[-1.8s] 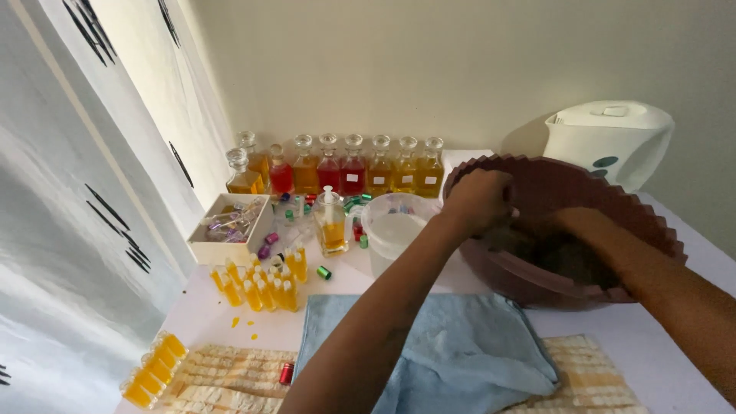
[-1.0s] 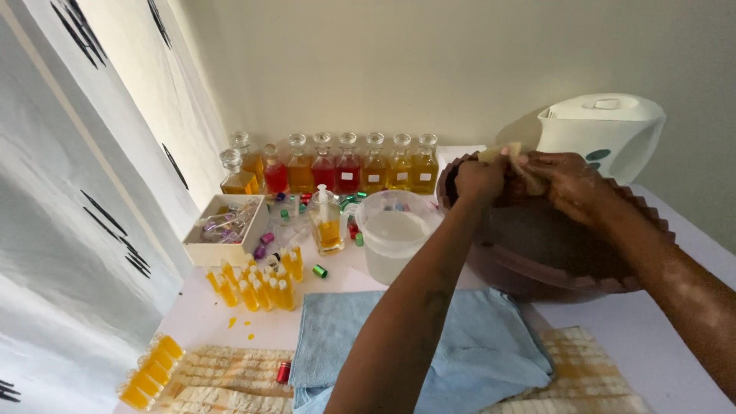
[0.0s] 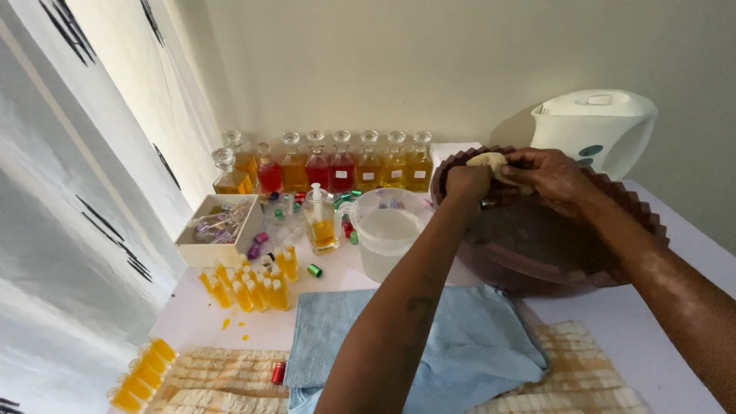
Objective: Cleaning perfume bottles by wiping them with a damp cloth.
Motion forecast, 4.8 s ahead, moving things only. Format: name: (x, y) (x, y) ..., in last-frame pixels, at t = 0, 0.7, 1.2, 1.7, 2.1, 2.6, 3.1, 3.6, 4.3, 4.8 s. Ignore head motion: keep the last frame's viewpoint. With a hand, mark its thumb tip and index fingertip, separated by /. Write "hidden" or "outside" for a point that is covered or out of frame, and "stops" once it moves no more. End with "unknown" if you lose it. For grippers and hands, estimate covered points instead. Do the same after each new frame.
yellow sponge cloth with green scouring side: (495, 164) (494, 157) (499, 157) (503, 155) (522, 156) (514, 163) (506, 170) stops
left hand: (500, 168)/(492, 176) (506, 157)/(494, 170) (511, 157)/(500, 166) (519, 152)/(512, 166) (508, 161)/(501, 182) (504, 166)/(506, 180) (491, 176)/(487, 185) (497, 175)/(490, 179) (504, 172)/(503, 175) (498, 177)/(504, 175)
right hand: (491, 170)/(494, 163) (501, 156)/(496, 155) (507, 159)/(503, 153) (516, 157)/(516, 160) (529, 147)/(528, 151) (531, 208)/(518, 192) (522, 155)/(500, 155) (518, 172)/(507, 159) (518, 173)/(511, 159) (518, 178)/(518, 162)

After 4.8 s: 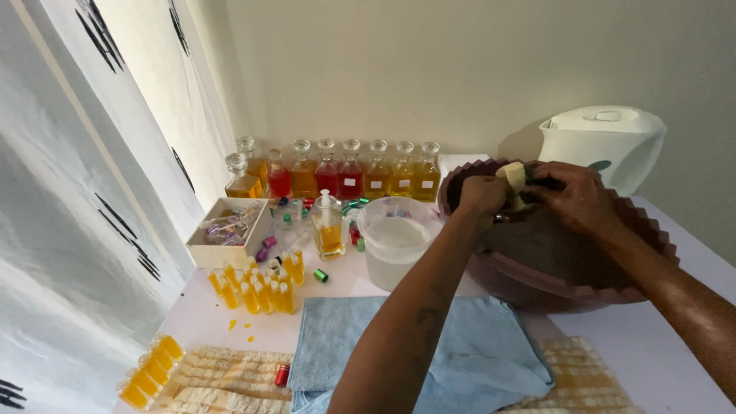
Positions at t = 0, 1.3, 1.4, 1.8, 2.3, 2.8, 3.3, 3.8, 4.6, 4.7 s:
yellow sponge cloth with green scouring side: (514, 181) (520, 188) (531, 179) (516, 169) (525, 173) stops
left hand: (507, 189)/(513, 188) (502, 168)/(495, 191) (506, 171)/(496, 189) (511, 177)/(508, 189) (520, 185)/(513, 201) (513, 176)/(512, 195) (511, 186)/(512, 196) (515, 178)/(518, 184) (518, 177)/(514, 193) (520, 175)/(514, 196)
right hand: (527, 191)/(527, 175) (524, 178)/(524, 169) (534, 168)/(533, 160) (518, 192)/(516, 173) (520, 180)/(523, 168) (523, 188)/(518, 169) stops

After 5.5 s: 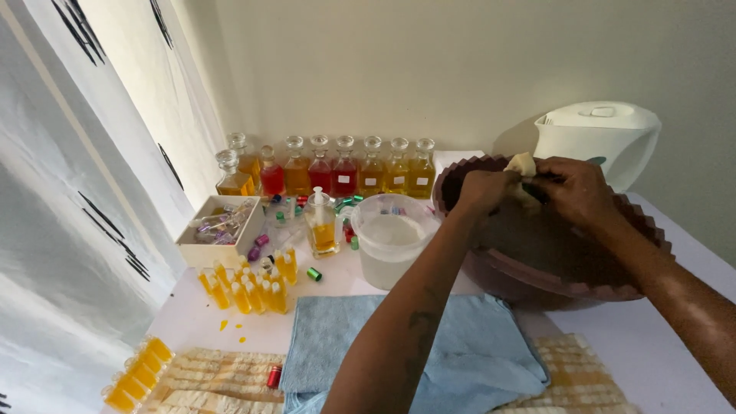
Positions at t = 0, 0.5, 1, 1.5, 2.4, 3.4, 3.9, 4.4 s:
yellow sponge cloth with green scouring side: (523, 175) (521, 170) (515, 187) (512, 182) (504, 172) (510, 171) (511, 172) hidden
left hand: (518, 172)/(509, 186) (515, 187)/(514, 186) (504, 175)/(510, 189) (508, 171)/(507, 182) (496, 178)/(498, 189) (507, 180)/(505, 191) (514, 176)/(506, 186) (500, 167)/(505, 184)
right hand: (525, 181)/(522, 165) (521, 187)/(521, 167) (534, 199)/(520, 181) (508, 203)/(504, 194) (520, 182)/(518, 173) (525, 178)/(523, 170) (526, 174)/(526, 169) (530, 251)/(520, 231)

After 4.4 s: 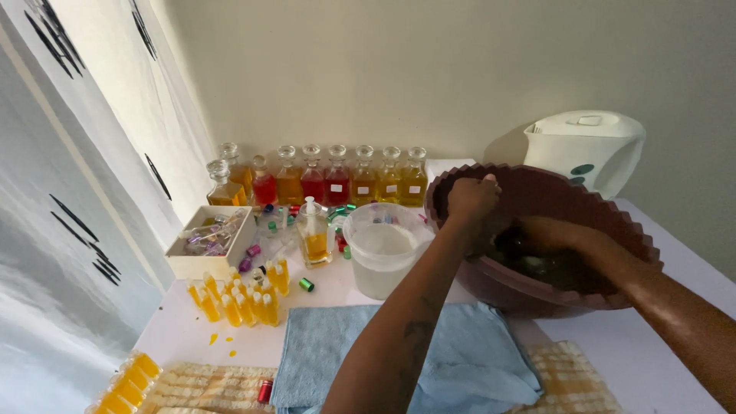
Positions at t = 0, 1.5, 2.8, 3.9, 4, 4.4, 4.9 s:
yellow sponge cloth with green scouring side: hidden (500, 192) (504, 190) (515, 200) (513, 217) stops
left hand: (490, 175)/(495, 192) (489, 176)/(494, 190) (501, 185)/(496, 193) (506, 173)/(498, 183) (499, 174)/(497, 183) stops
right hand: (521, 258)/(511, 238) (503, 188)/(498, 177) (505, 194)/(508, 184) (520, 194)/(512, 177) (524, 218)/(511, 205) (513, 245)/(503, 233) (496, 201)/(494, 196)

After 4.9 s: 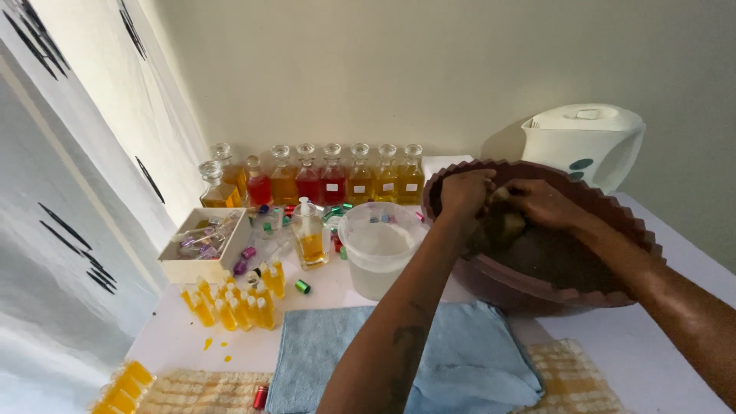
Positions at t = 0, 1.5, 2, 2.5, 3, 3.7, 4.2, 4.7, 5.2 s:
yellow sponge cloth with green scouring side: (504, 216) (498, 186) (494, 188) (507, 179) (494, 193) (494, 190) (500, 194) stops
left hand: (488, 173)/(488, 177) (498, 179)/(487, 187) (486, 180)/(481, 182) (492, 178)/(487, 177) (492, 175)/(486, 182) (493, 176)/(483, 180) (499, 179)/(487, 183) (501, 182)/(489, 189) (481, 188)/(479, 194)
right hand: (488, 198)/(486, 193) (504, 184)/(502, 177) (493, 182)/(488, 171) (498, 169)/(495, 165) (493, 194)/(495, 169) (500, 188)/(495, 172) (508, 183)/(501, 172) (509, 186)/(502, 176) (506, 192)/(497, 175)

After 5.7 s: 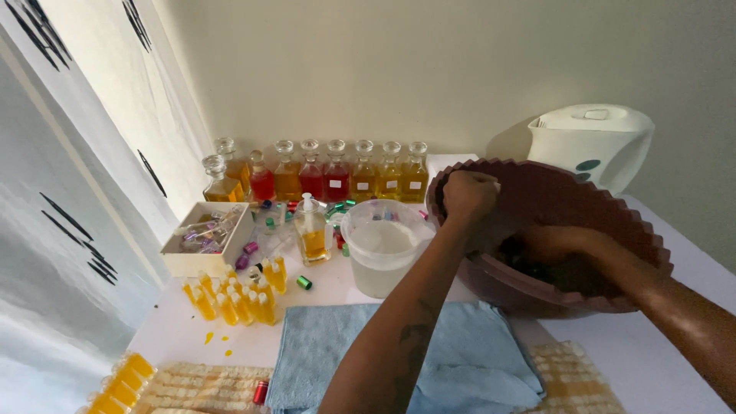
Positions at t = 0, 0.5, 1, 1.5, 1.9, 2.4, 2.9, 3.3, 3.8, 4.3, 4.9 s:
yellow sponge cloth with green scouring side: (520, 188) (531, 181) (501, 192) (505, 197) (510, 192) (512, 189) (503, 200) (509, 192) (514, 184) (494, 179) (504, 187)
left hand: (493, 184)/(496, 183) (502, 182)/(492, 188) (496, 178)/(489, 185) (503, 178)/(492, 185) (503, 182)/(492, 190) (512, 181)/(504, 191) (499, 177)/(494, 197) (496, 177)/(497, 189) (495, 174)/(493, 187) (497, 177)/(486, 184) (498, 181)/(488, 186)
right hand: (528, 230)/(515, 218) (517, 186)/(518, 161) (501, 184)/(499, 169) (507, 184)/(505, 175) (517, 184)/(510, 174) (519, 183)/(511, 173) (515, 190)/(505, 183) (522, 234)/(510, 228) (509, 193)/(512, 176) (500, 185)/(499, 175) (514, 182)/(513, 179)

